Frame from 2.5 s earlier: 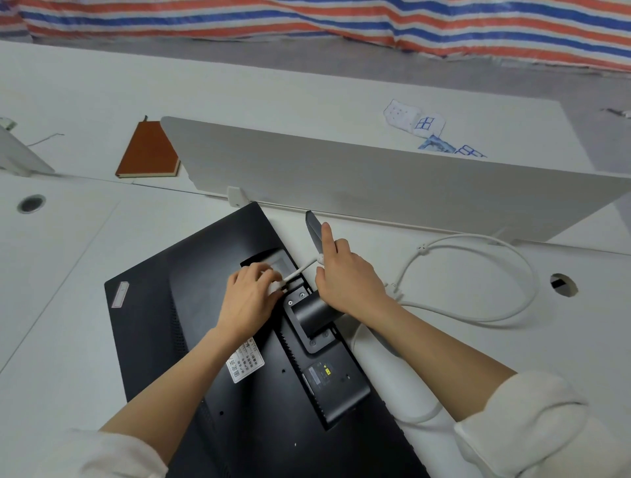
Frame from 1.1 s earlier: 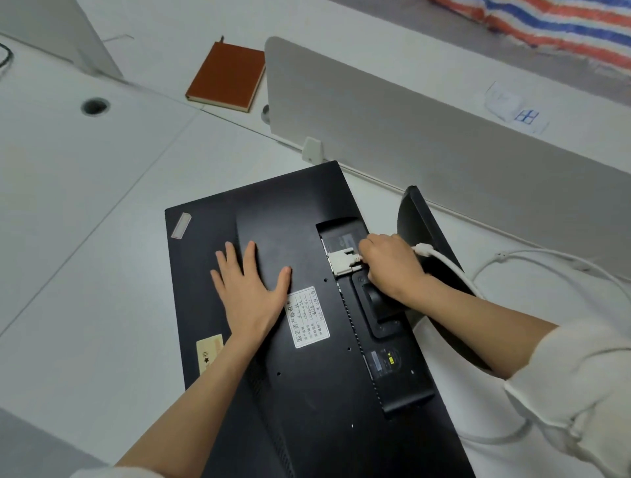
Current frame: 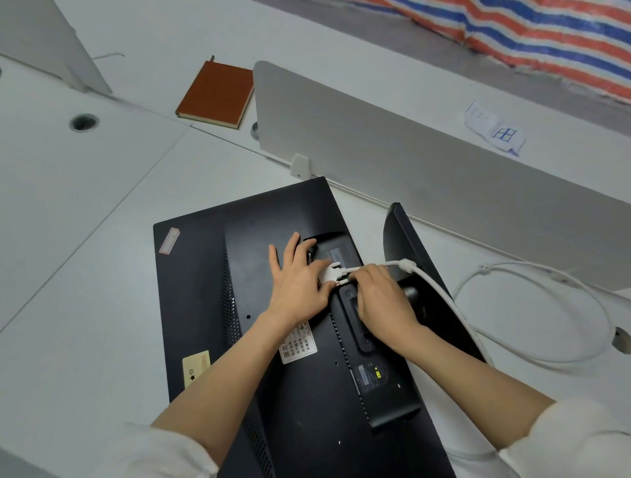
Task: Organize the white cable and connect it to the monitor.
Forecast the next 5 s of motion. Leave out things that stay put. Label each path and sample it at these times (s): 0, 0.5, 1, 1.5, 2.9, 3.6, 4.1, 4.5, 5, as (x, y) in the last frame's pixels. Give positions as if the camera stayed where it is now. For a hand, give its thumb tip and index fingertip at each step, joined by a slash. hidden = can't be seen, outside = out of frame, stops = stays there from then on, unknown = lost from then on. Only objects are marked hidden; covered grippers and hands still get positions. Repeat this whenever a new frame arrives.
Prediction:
right hand: (364, 298)/(353, 285) (361, 305)/(351, 289) (354, 305)/(351, 288) (350, 304)/(352, 285) (341, 299)/(348, 286) (346, 298)/(352, 290) (342, 308)/(352, 291) (347, 314)/(351, 292) (371, 272)/(361, 250)

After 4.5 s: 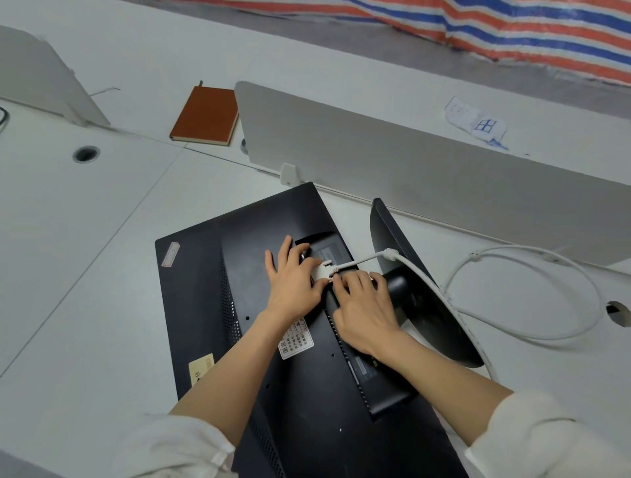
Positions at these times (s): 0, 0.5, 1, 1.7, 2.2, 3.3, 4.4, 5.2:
white video cable: (449, 306) (446, 304) (493, 320) stops
left hand: (324, 274)/(318, 258) (329, 274)/(325, 256) (317, 291)/(324, 286) (324, 290)/(327, 282) (320, 288)/(326, 284) (326, 277)/(327, 281) (332, 251)/(324, 248) (331, 251)/(322, 250)
right hand: (340, 307)/(344, 288) (355, 264)/(346, 245) (385, 240)/(385, 205) (384, 242)/(385, 203) (384, 244)/(386, 204) (382, 247)/(386, 205) stops

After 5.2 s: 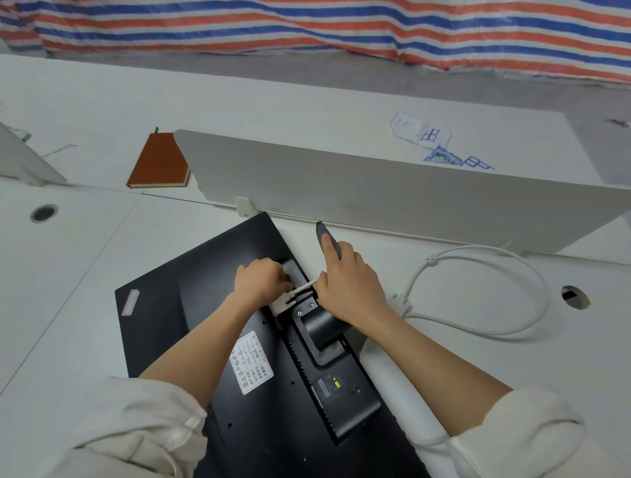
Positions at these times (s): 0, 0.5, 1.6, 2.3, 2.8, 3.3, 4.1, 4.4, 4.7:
white video cable: (449, 324) (449, 323) (424, 334) (550, 376) (592, 404) (512, 428) outside (627, 418) (614, 420)
left hand: (288, 277)/(280, 277) (286, 275)/(284, 274) (294, 281)/(290, 271) (451, 354)/(449, 331) (526, 369)/(507, 371) (466, 324)/(456, 315) (565, 343)/(552, 328) (536, 364)/(524, 347) (522, 364)/(511, 345)
right hand: (324, 271)/(325, 230) (323, 272)/(325, 229) (375, 319)/(382, 277) (523, 372)/(515, 359) (585, 386)/(563, 373) (490, 300)/(484, 314) outside outside outside

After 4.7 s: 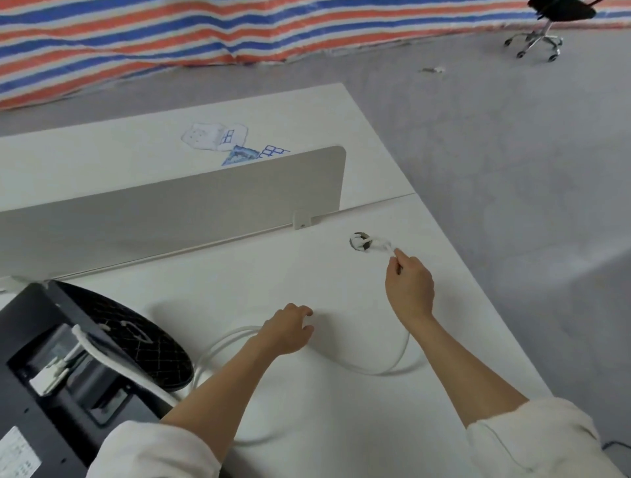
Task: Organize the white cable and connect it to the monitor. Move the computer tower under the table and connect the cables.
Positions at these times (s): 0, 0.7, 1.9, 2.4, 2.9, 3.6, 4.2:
white video cable: (320, 353) (314, 359) (241, 308) (246, 218) (271, 278) outside outside
left hand: (312, 323)/(310, 308) (274, 335)/(281, 327) (132, 306)/(127, 341) (140, 251)/(145, 264) (220, 298)/(217, 276) outside outside
right hand: (397, 257)/(395, 244) (366, 246)/(372, 235) (186, 355)/(200, 371) (277, 227)/(284, 226) (309, 283)/(307, 260) outside outside

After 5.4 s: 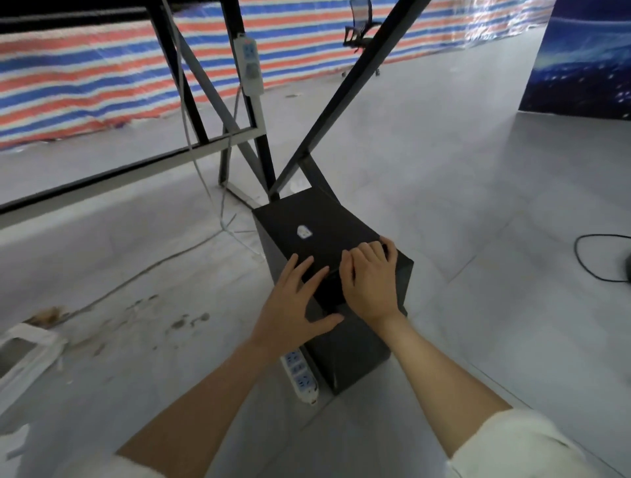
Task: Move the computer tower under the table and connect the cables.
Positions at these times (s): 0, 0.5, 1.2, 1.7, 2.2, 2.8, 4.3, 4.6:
white video cable: (192, 158) (192, 158) (192, 158) (192, 158) (192, 158) (192, 158) (220, 200) (214, 189)
black computer tower: (330, 281) (364, 309) (412, 364) (384, 341) (339, 294) (347, 292) (351, 280) (351, 280)
left hand: (345, 314)/(327, 262) (372, 338)/(361, 284) (459, 434)/(468, 348) (434, 435)/(454, 372) (353, 351)/(371, 307) (308, 313)/(329, 272) (248, 239)/(244, 233) (236, 242)/(249, 227)
right hand: (351, 248)/(349, 270) (460, 344)/(465, 381) (543, 310)/(506, 318) (529, 339)/(483, 340) (435, 289)/(412, 286) (365, 258)/(359, 245) (255, 291)/(255, 266) (246, 312)/(244, 281)

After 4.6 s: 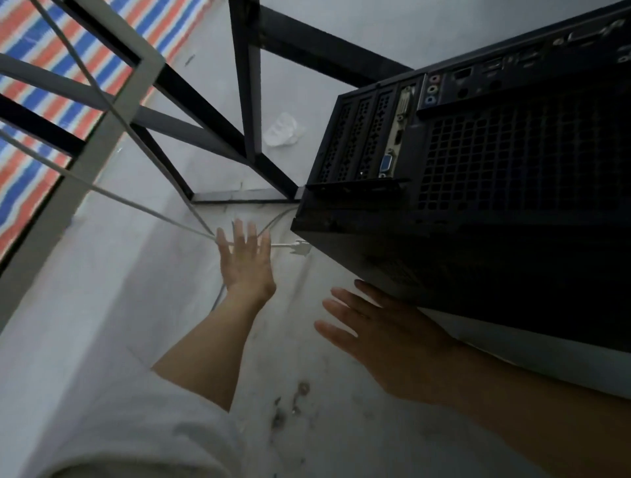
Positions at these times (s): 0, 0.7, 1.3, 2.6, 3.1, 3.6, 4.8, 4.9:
white video cable: (138, 208) (139, 233) (128, 303) (69, 150) (96, 155) (89, 131) (115, 143) (111, 150)
left hand: (262, 262)/(261, 226) (252, 299)/(253, 287) (345, 361)/(342, 346) outside (361, 69)/(337, 82) (374, 43)/(344, 59) (397, 38)/(376, 65) (388, 43)/(369, 70)
right hand: (373, 368)/(327, 318) (339, 348)/(297, 307) (397, 384)/(365, 342) outside outside/(584, 17) outside/(593, 14) outside/(581, 29) outside/(583, 34)

